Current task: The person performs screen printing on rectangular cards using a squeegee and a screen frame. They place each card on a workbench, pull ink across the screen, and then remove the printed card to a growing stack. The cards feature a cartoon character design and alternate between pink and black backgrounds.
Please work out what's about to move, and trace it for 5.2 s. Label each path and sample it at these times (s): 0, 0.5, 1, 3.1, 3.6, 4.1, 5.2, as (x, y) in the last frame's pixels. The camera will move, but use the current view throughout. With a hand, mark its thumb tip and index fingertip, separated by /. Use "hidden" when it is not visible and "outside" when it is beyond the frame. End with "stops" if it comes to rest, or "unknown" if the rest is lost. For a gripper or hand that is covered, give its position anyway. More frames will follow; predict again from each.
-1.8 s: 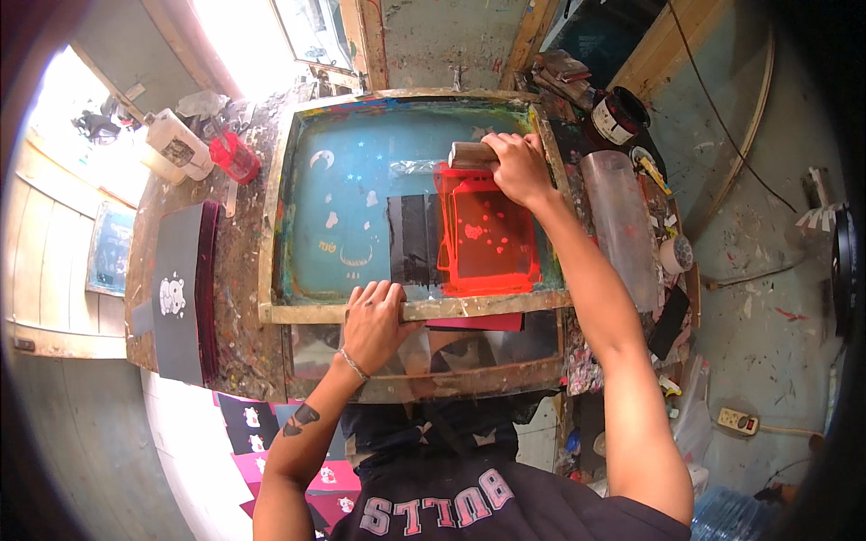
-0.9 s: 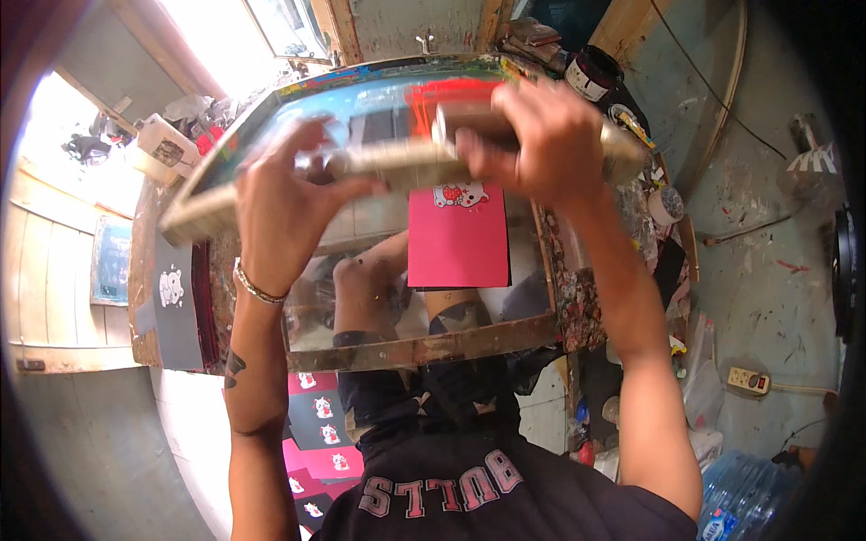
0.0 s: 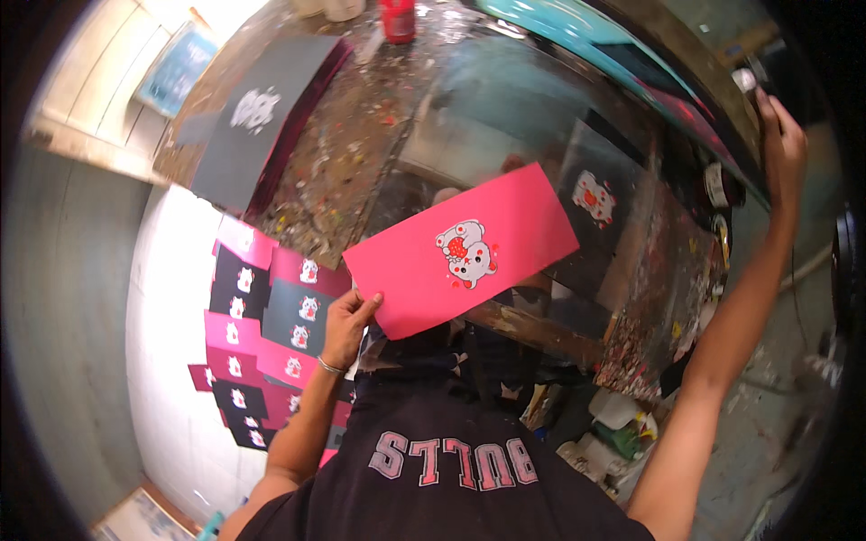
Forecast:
wooden screen printing frame: (649, 68) (640, 44) (630, 44) hidden hidden (589, 25) (551, 151)
squeegee: (747, 84) (764, 99) (759, 116) hidden hidden hidden (591, 225)
pink cartoon card: (463, 252) (316, 345) (261, 394) hidden hidden hidden hidden
black cartoon card: (593, 200) (593, 200) (593, 200) (594, 206) (594, 206) (598, 206) (581, 271)
left hand: (371, 296)/(377, 298) (287, 385)/(287, 380) (286, 419)/(287, 419) (514, 257)/(536, 203) (513, 261)/(534, 205) (518, 258)/(536, 204) (498, 244)/(499, 216)
right hand: (756, 93)/(762, 102) (769, 115)/(767, 111) (761, 111)/(761, 123) unknown

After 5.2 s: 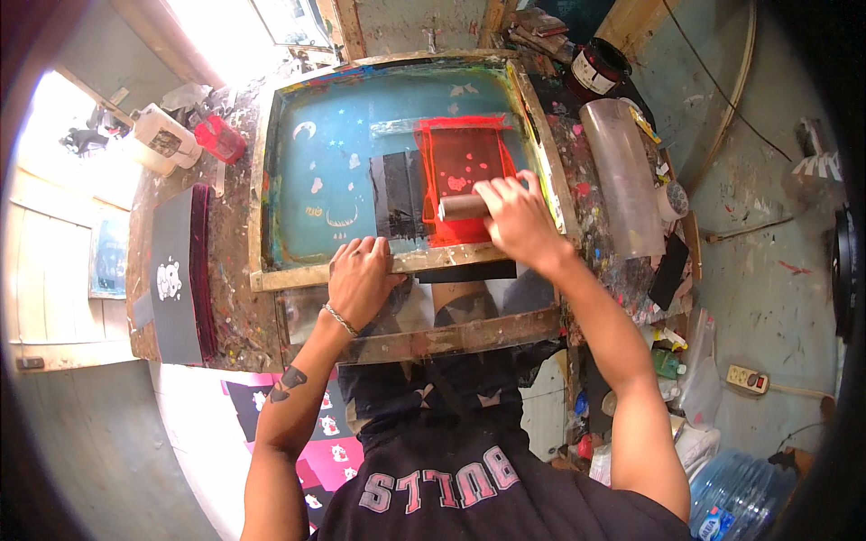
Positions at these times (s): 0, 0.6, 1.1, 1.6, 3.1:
wooden screen printing frame: (399, 165) (396, 168) (396, 168) (406, 140) (427, 14)
squeegee: (474, 206) (474, 172) (464, 164) (481, 185) outside
black cartoon card: (467, 272) (467, 272) (467, 272) (467, 272) (329, 450)
left hand: (399, 277)/(383, 255) (400, 282)/(385, 260) (400, 284)/(385, 261) (382, 235)/(359, 198) (346, 494)/(352, 503)
right hand: (492, 214)/(481, 190) (496, 174)/(481, 159) (489, 165)/(471, 153) (477, 205)/(509, 159) outside

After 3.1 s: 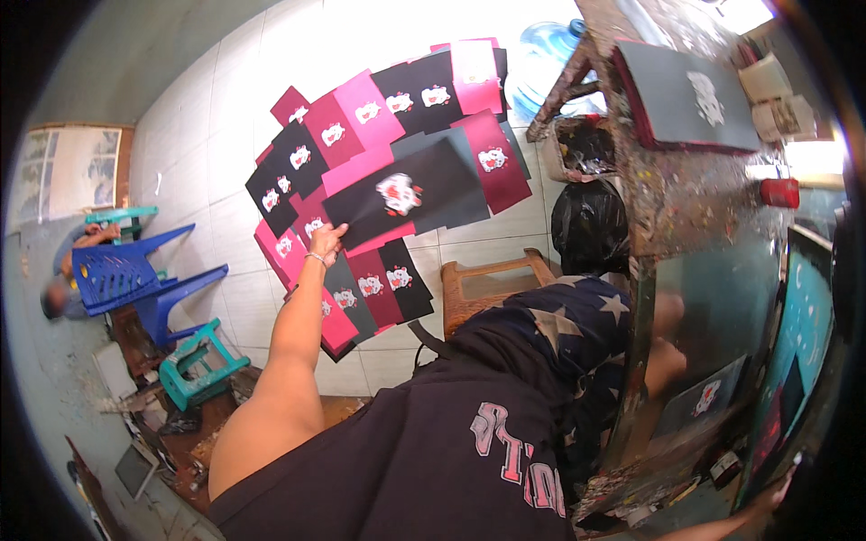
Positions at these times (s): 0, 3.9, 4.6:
wooden screen printing frame: (792, 372) (805, 347) (733, 362)
clear plastic sheet: (701, 403) (710, 451) (695, 490)
left hand: (347, 222)/(336, 231) (695, 469)/(707, 446) (669, 347)/(692, 337)

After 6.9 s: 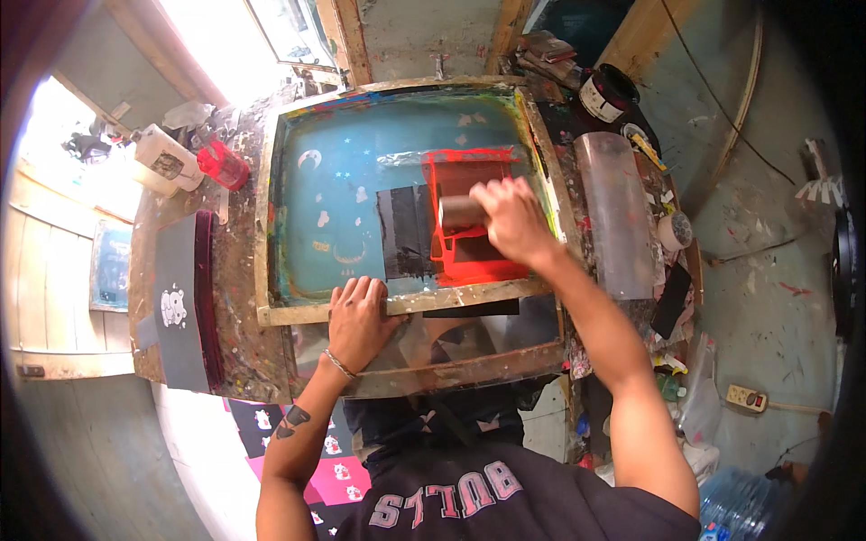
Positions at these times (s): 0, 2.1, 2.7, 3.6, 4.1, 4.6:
wooden screen printing frame: (406, 200) (408, 38) (419, 77) (362, 76) (360, 57) (357, 35)
squeegee: (474, 211) outside (570, 18) outside outside outside
black cartoon card: (471, 308) (319, 461) (374, 537) (367, 531) (360, 525) (360, 525)
gray cartoon card: (175, 306) (175, 306) (175, 306) (175, 306) (179, 294) (185, 282)
left hand: (401, 319)/(384, 295) (338, 489)/(339, 486) outside/(408, 536) (245, 343)/(226, 335) (208, 306)/(195, 301) (208, 302)/(207, 305)
right hand: (494, 205)/(480, 192) outside (569, 26)/(587, 20) outside/(589, 6) unknown

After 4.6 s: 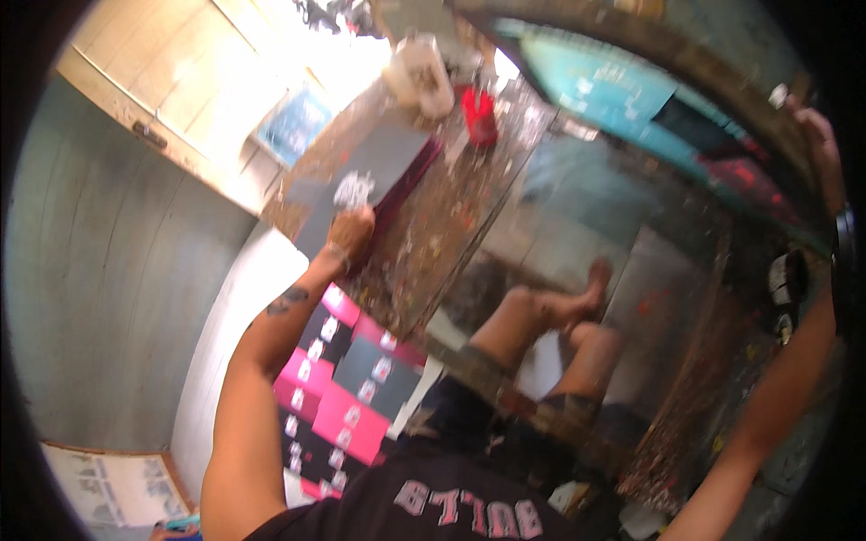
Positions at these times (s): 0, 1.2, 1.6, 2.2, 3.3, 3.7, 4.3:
wooden screen printing frame: (649, 108) (655, 112) (656, 132) (650, 127) (650, 131) stops
gray cartoon card: (356, 189) (460, 295) (439, 302) (626, 305) (639, 306) stops
left hand: (364, 220)/(361, 221) (363, 328)/(374, 334) (382, 319)/(389, 314) (561, 330)/(571, 320) (575, 330)/(585, 319) (574, 330)/(585, 318) (560, 344)/(588, 295)
right hand: (786, 110)/(797, 134) (787, 89)/(781, 105) (785, 87)/(789, 113) (770, 94)/(791, 138) (771, 106)/(790, 150) stops

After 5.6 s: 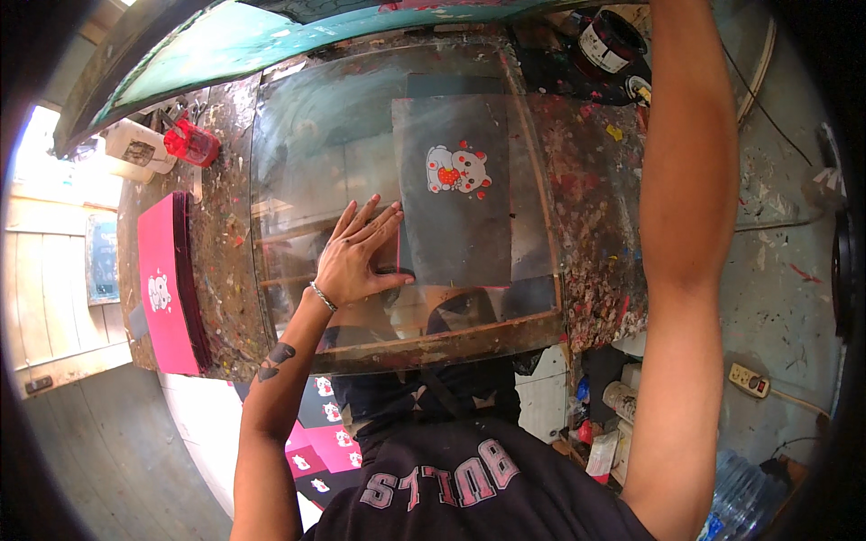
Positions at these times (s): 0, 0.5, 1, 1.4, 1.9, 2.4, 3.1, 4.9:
wooden screen printing frame: hidden hidden hidden (305, 25) (377, 150) (380, 160) (380, 160) (324, 34)
squeegee: hidden hidden hidden hidden (475, 222) (471, 210) (459, 177) hidden
gray cartoon card: (457, 174) (455, 174) (457, 174) (446, 286) (446, 286) (446, 286) (446, 286) (345, 411)
clear plastic sheet: (470, 189) (470, 189) (470, 189) (562, 160) (608, 173) stops
left hand: (409, 281)/(400, 212) (408, 282)/(400, 212) (408, 276)/(400, 211) (579, 189)/(574, 182) (371, 271)/(353, 245) (392, 284)/(375, 261) (392, 288)/(373, 268) (338, 458)/(344, 460)

